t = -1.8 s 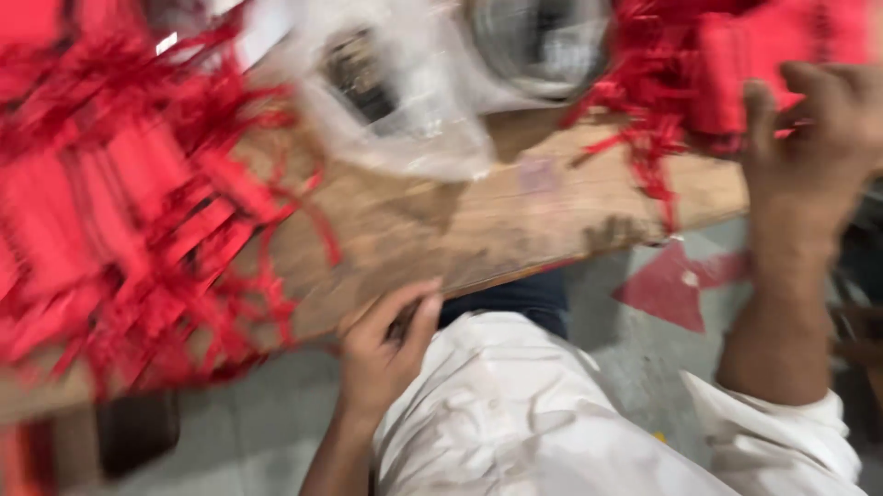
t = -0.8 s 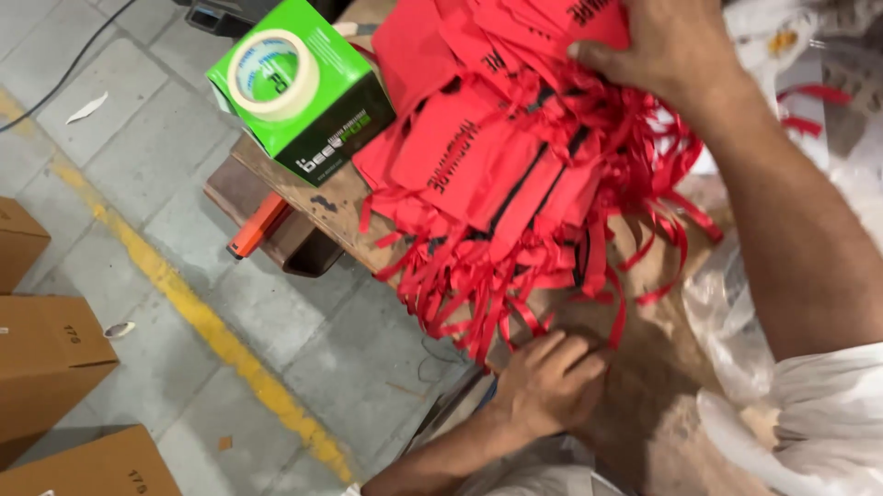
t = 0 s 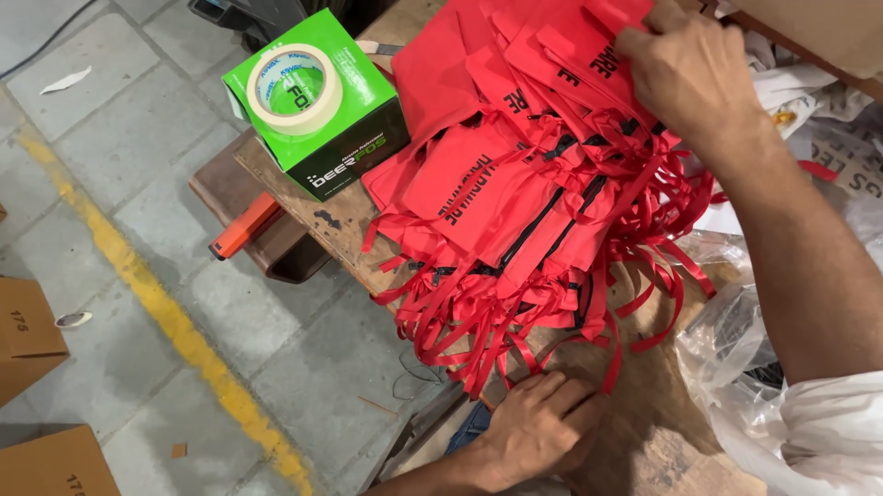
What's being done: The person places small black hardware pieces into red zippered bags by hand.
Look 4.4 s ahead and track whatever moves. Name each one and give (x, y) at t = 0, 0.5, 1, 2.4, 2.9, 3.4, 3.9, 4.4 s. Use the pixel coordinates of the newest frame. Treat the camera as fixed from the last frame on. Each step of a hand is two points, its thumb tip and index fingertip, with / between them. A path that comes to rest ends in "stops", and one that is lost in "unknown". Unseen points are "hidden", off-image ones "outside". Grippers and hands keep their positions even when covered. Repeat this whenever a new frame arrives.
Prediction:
red zippered HARDWARE pouch: (610, 34) (610, 32) (606, 29) (617, 31) (657, 157) (724, 371) (634, 431) (661, 409)
red zippered HARDWARE pouch: hidden hidden hidden hidden hidden (790, 298) (717, 458) hidden
left hand: (583, 427)/(598, 402) (587, 425)/(601, 402) (591, 422)/(602, 398) (588, 429)/(603, 407) (594, 431)/(605, 412) (567, 421)/(576, 413) (546, 385)/(551, 365) (601, 404)/(607, 357)
right hand: (636, 60)/(624, 50) (608, 90)/(614, 65) (621, 78)/(623, 68) (612, 87)/(626, 65) unknown

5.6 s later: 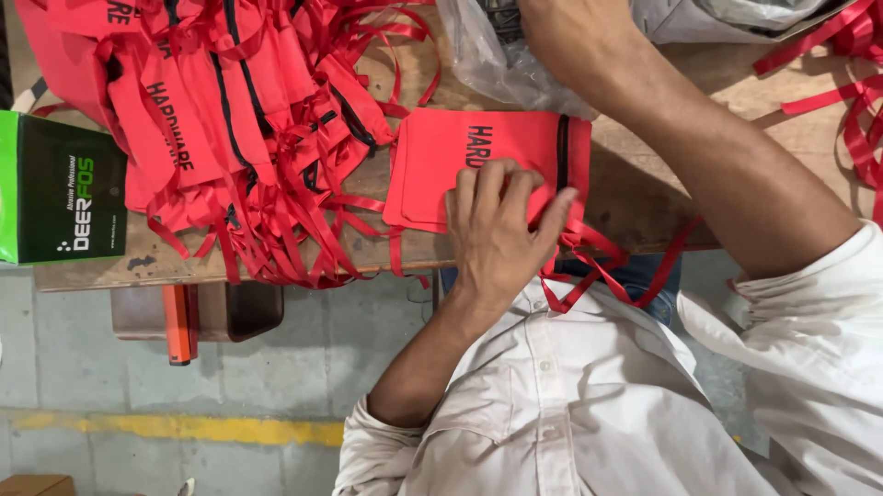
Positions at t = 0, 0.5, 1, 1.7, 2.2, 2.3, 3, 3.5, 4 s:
red zippered HARDWARE pouch: (490, 158) (490, 159) (507, 158) (484, 154) (449, 153) (445, 158) (443, 153) (456, 163) (452, 164)
black hex key: hidden hidden (564, 184) (524, 182) (484, 193) (482, 199) hidden hidden hidden
black hex key: hidden hidden hidden hidden hidden hidden (611, 177) (574, 184) (564, 182)
left hand: (570, 197)/(540, 184) (556, 191)/(540, 192) (543, 201)/(532, 201) (508, 188)/(497, 188) (437, 190)/(423, 179) (433, 195)/(426, 179) (496, 210)/(516, 184) (536, 207)/(532, 191) (532, 201)/(522, 192)
right hand: (536, 12)/(540, 15) (666, 52)/(660, 70) (597, 209)/(582, 180) (655, 104)/(630, 101) unknown

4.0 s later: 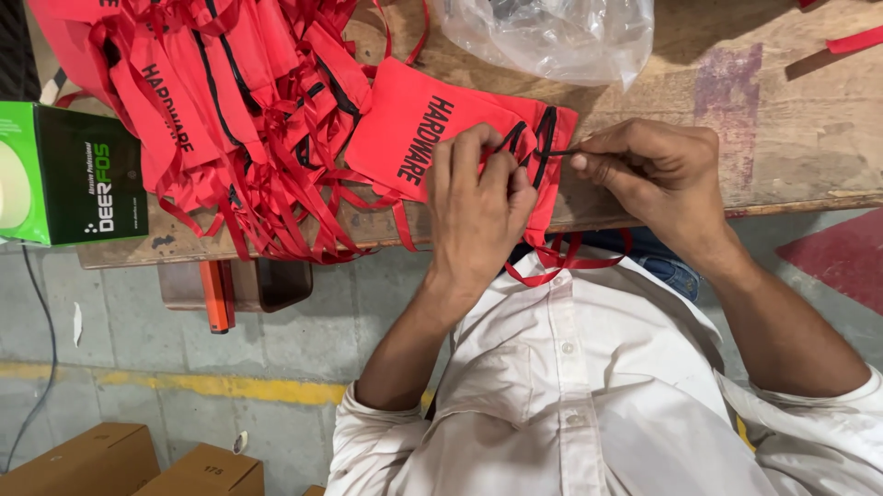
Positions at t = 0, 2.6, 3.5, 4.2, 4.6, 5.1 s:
red zippered HARDWARE pouch: (435, 141) (467, 123) (488, 122) (467, 151) stops
handful of small black screws: hidden hidden outside (544, 150) stops
left hand: (523, 176)/(511, 167) (572, 149)/(578, 125) (590, 137)/(590, 97) (508, 143)/(530, 152) (492, 142)/(539, 130) (489, 139)/(547, 100)
right hand: (582, 160)/(587, 153) outside outside (554, 130)/(531, 117) (557, 121)/(540, 104) (582, 119)/(564, 97)

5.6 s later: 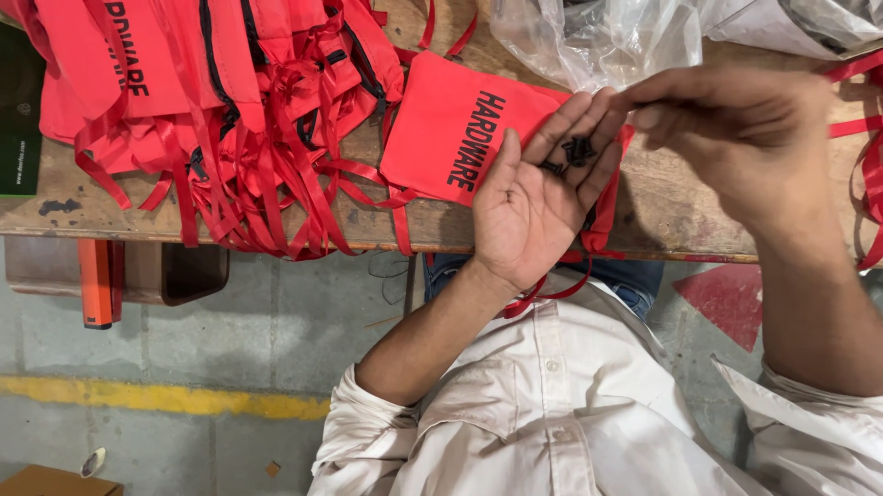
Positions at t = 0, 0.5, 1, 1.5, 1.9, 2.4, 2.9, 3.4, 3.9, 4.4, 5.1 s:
red zippered HARDWARE pouch: (472, 138) (472, 138) (472, 138) (472, 138) (472, 138) (472, 138) (472, 138) (472, 138) (472, 138) (482, 109) (535, 94)
handful of small black screws: (573, 153) (570, 155) (565, 153) (566, 151) (559, 158) (563, 153) (567, 153) (624, 149) (650, 179) (644, 193) (582, 154)
left hand: (508, 126)/(586, 94) (504, 125)/(583, 89) (504, 124)/(580, 99) (506, 121)/(587, 88) (500, 121)/(588, 87) (501, 120)/(592, 86) (500, 119)/(590, 87) (573, 115)/(661, 87) (620, 141)/(617, 70) (539, 150)/(532, 138) (566, 153)/(568, 131)
right hand: (644, 117)/(634, 97) (614, 170)/(612, 128) (602, 155)/(602, 113) (586, 206)/(568, 177) (589, 191)/(569, 149) (598, 179)/(585, 134) (614, 183)/(601, 147) (708, 140)/(648, 105) (713, 136)/(642, 126) (706, 141)/(629, 142) (662, 85)/(559, 79)

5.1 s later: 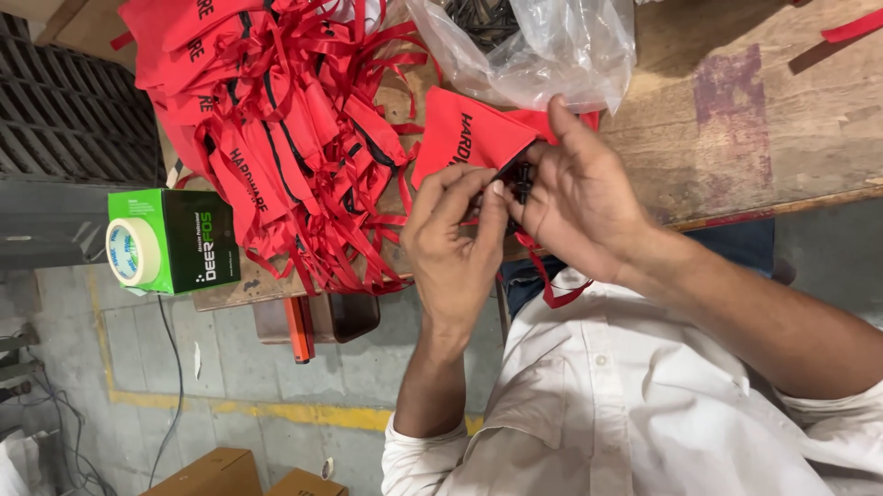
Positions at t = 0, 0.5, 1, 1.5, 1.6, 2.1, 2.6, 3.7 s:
red zippered HARDWARE pouch: (472, 145) (464, 147) (466, 142) (471, 160) (472, 154) (468, 155) (473, 155) (464, 164)
left hand: (496, 186)/(490, 169) (488, 193)/(484, 175) (476, 186)/(470, 169) (482, 212)/(491, 189) (473, 212)/(475, 179) (488, 251)/(484, 233) (510, 254)/(516, 229) (504, 253)/(508, 249)
right hand: (560, 101)/(482, 127) (561, 84)/(451, 133) (541, 118)/(489, 165) (547, 234)/(520, 209) (524, 259)/(497, 232) (520, 251)/(506, 232) (525, 248)/(504, 225) (535, 190)/(533, 173)

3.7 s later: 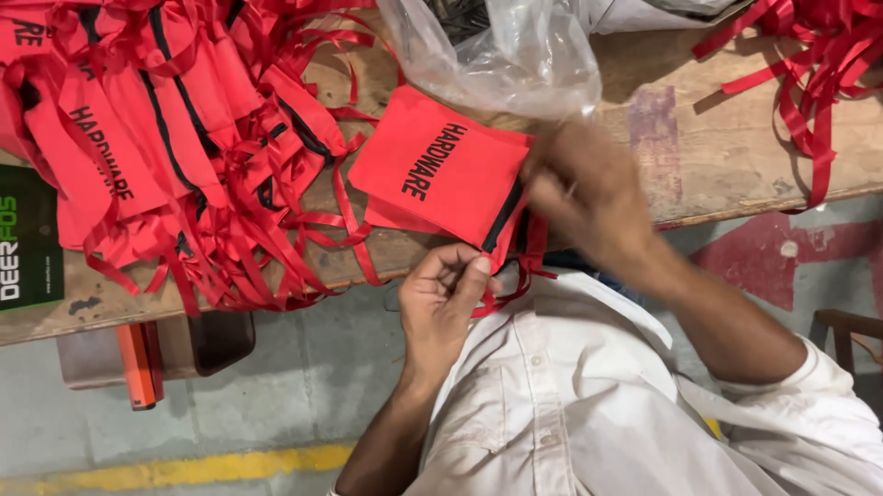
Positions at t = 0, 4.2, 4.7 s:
left hand: (482, 262)/(483, 258) (496, 146)/(550, 116) (468, 155)/(521, 126)
right hand: (528, 197)/(529, 180) (705, 95)/(671, 75) (544, 160)/(526, 145)

